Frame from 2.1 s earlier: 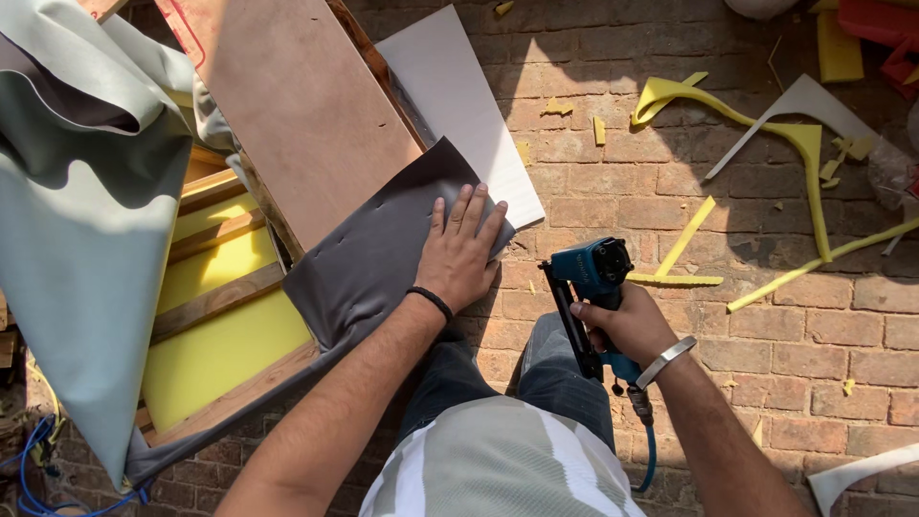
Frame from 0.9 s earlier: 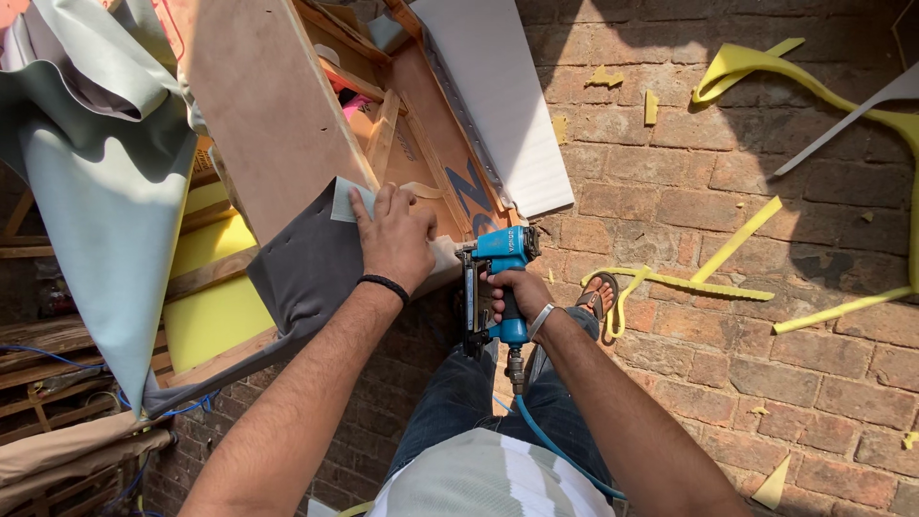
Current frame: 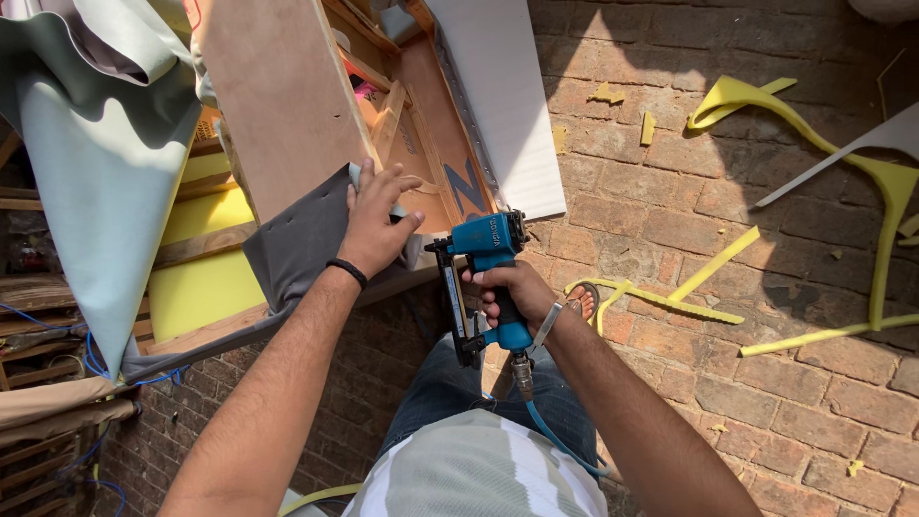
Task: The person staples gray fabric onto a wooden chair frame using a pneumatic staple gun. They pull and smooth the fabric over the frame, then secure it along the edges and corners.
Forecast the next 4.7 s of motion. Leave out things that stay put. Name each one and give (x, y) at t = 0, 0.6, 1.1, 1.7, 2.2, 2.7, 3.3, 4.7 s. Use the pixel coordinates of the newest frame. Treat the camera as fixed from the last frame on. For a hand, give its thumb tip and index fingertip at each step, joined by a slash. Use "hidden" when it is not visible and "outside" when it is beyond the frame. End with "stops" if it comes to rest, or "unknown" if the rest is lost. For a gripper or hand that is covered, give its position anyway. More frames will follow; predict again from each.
blue pneumatic staple gun: (485, 276) (497, 273) (490, 277) (491, 264) (467, 225) (453, 184) (518, 191) hidden
small dark gray fabric flap: (302, 241) (318, 222) (325, 223) (375, 231) (373, 244) (360, 232) (344, 239) (344, 239)
blue air hose: (553, 438) (557, 422) (557, 430) (561, 428) (510, 394) (505, 366) (571, 354) hidden
left hand: (423, 218)/(424, 183) (436, 238)/(422, 223) (438, 235)/(430, 224) (415, 165)/(403, 159) (385, 146)/(427, 120) (368, 107)/(391, 65) (369, 104)/(390, 63) (306, 445)/(310, 436)
right hand: (481, 279)/(471, 280) (488, 283)/(479, 279) (483, 282)/(471, 280) (485, 272)/(471, 272) (457, 222)/(444, 223) (440, 174)/(429, 181) (502, 202)/(511, 208) (655, 241)/(666, 243)

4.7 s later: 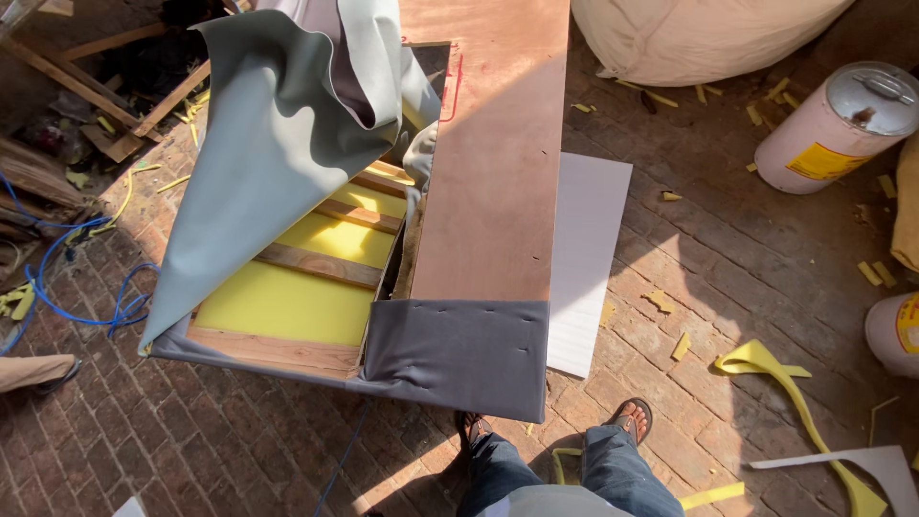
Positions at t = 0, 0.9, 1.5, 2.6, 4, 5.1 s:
blue pneumatic staple gun: hidden (574, 167) (514, 69) (498, 95) (511, 107) (511, 107)
large gray fabric sheet with pale blue backing: (280, 136) (280, 136) (280, 136) (280, 136) (328, 133) (370, 114)
left hand: outside/(293, 516) (596, 236)/(567, 217) (556, 114)/(523, 99) (515, 107)/(492, 108) outside outside
right hand: (701, 479)/(703, 482) (592, 196)/(573, 187) (540, 86)/(532, 92) outside outside outside

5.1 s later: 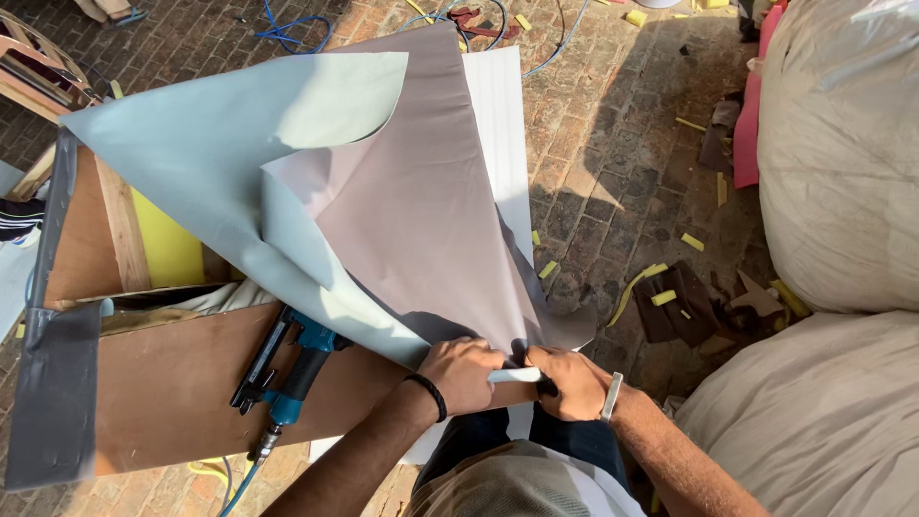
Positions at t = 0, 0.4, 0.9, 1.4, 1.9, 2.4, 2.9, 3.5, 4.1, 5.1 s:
blue pneumatic staple gun: (292, 366) (292, 366) (292, 366) (292, 366) (292, 366) (292, 366) (292, 366) (292, 356) outside (528, 456)
large gray fabric sheet with pale blue backing: (345, 194) (349, 194) (352, 207) (354, 202) (355, 206) (364, 190) (372, 187) (363, 185) (368, 181) (360, 177)
blue air hose: (241, 488) (241, 488) (241, 488) (241, 488) (241, 488) (241, 488) hidden hidden hidden (398, 483)
left hand: (484, 377)/(492, 369) (496, 417)/(487, 390) (496, 410)/(487, 399) (493, 407)/(487, 403) (492, 411)/(482, 415) (487, 407)/(484, 410) (514, 407)/(535, 345) (513, 401)/(540, 342) (505, 396)/(537, 336) (481, 393)/(527, 330)
right hand: (541, 404)/(537, 370) (522, 407)/(530, 377) (533, 401)/(547, 398) (528, 412)/(533, 425) (523, 388)/(516, 422) (523, 393)/(511, 410) (525, 400)/(510, 404) (286, 395)/(300, 364) (432, 516)/(439, 512) (505, 454)/(515, 448)

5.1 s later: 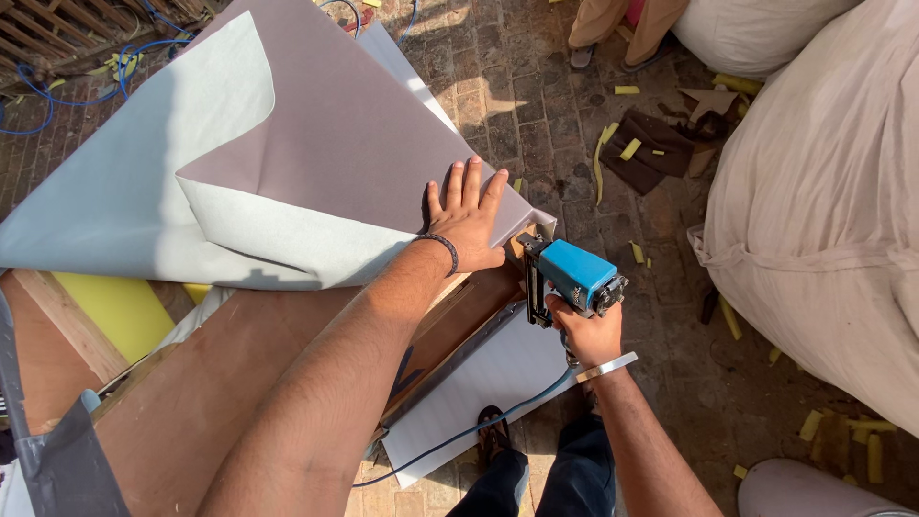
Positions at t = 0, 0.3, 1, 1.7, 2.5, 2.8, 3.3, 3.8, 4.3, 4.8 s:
blue pneumatic staple gun: (572, 283) (572, 258) (379, 199) (365, 270) (365, 270) (365, 270) (365, 270) (365, 270) (365, 270) (387, 237)
large gray fabric sheet with pale blue backing: (280, 165) (258, 170) (253, 223) (171, 300) (161, 374) (96, 398) (80, 410) (84, 411) (93, 385) (182, 337)
blue air hose: (481, 425) (510, 438) (495, 401) (482, 446) stops
left hand: (494, 260)/(500, 172) (445, 242)/(418, 196) (238, 433)/(228, 432) (137, 511)/(113, 469) outside outside outside outside/(132, 504) outside/(163, 502) outside/(186, 485)
right hand: (550, 298)/(556, 288) (546, 286)/(558, 271) (379, 248)/(392, 167) (206, 477)/(199, 469) outside/(200, 488) outside outside outside outside (399, 269)/(432, 225)

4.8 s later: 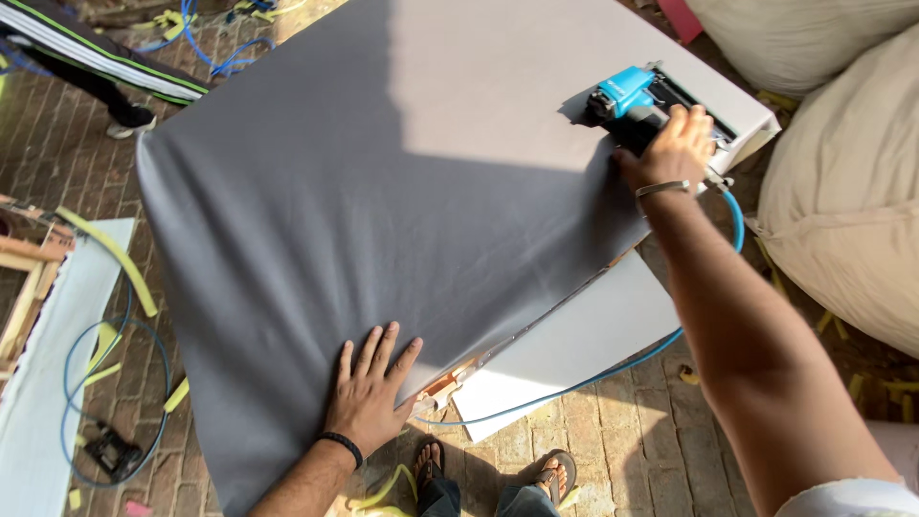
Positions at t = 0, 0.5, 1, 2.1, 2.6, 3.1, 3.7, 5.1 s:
blue pneumatic staple gun: (649, 112) (622, 178) (480, 429) (599, 377) (652, 122) (635, 132) (547, 221) (384, 239)
large gray fabric sheet with pale blue backing: (416, 201) (416, 213) (409, 225) (388, 207) (376, 192) (393, 197) (448, 176) (448, 176)
blue air hose: (661, 348) (628, 451) (448, 505) (495, 492) (628, 332) (649, 391) (487, 443) (124, 445)
left hand: (416, 399)/(419, 338) (410, 401)/(418, 337) (409, 398)/(416, 339) (406, 415)/(408, 344) (571, 270)/(577, 209) (575, 273)/(575, 216) outside outside
right hand: (619, 160)/(675, 113) (604, 201)/(635, 161) (468, 443)/(475, 430) (574, 389)/(584, 373) (635, 165)/(648, 97) (601, 158)/(637, 108) (524, 223)/(529, 235) (337, 228)/(344, 231)

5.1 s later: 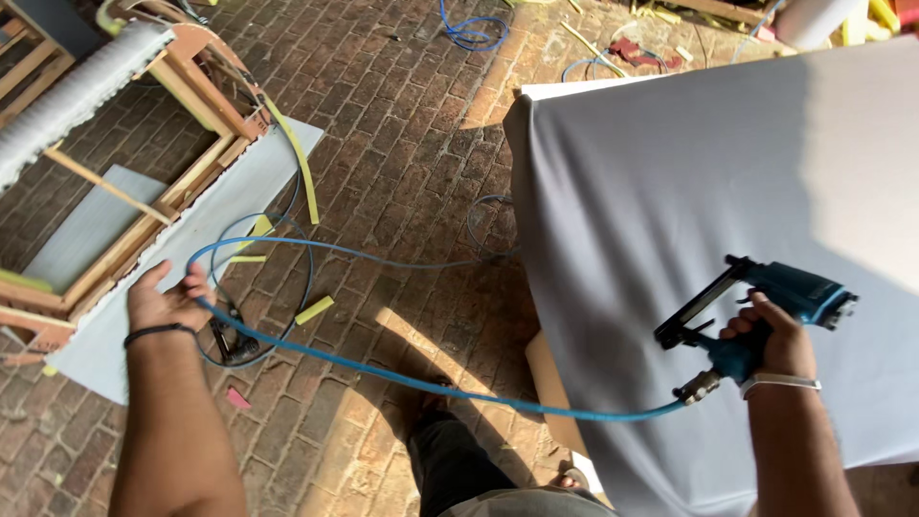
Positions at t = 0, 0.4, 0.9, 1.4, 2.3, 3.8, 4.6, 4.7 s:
blue pneumatic staple gun: (761, 316) (617, 274) (594, 243) (742, 329) (733, 333) stops
blue air hose: (388, 376) (306, 354) (171, 340) (428, 184) (450, 220) (421, 278) (421, 231) (416, 217)
left hand: (163, 261)/(186, 268) outside (70, 225)/(89, 226) (418, 206)/(428, 209) (357, 230)/(358, 228) (428, 223)/(429, 229) (414, 203)/(422, 219) (389, 141)/(394, 147)
right hand: (753, 294)/(753, 299) (615, 253)/(614, 258) (582, 229)/(588, 225) (744, 321)/(734, 340) (481, 240)/(472, 229) (441, 381)/(447, 392) (411, 258)/(431, 255) (438, 271)/(454, 273)

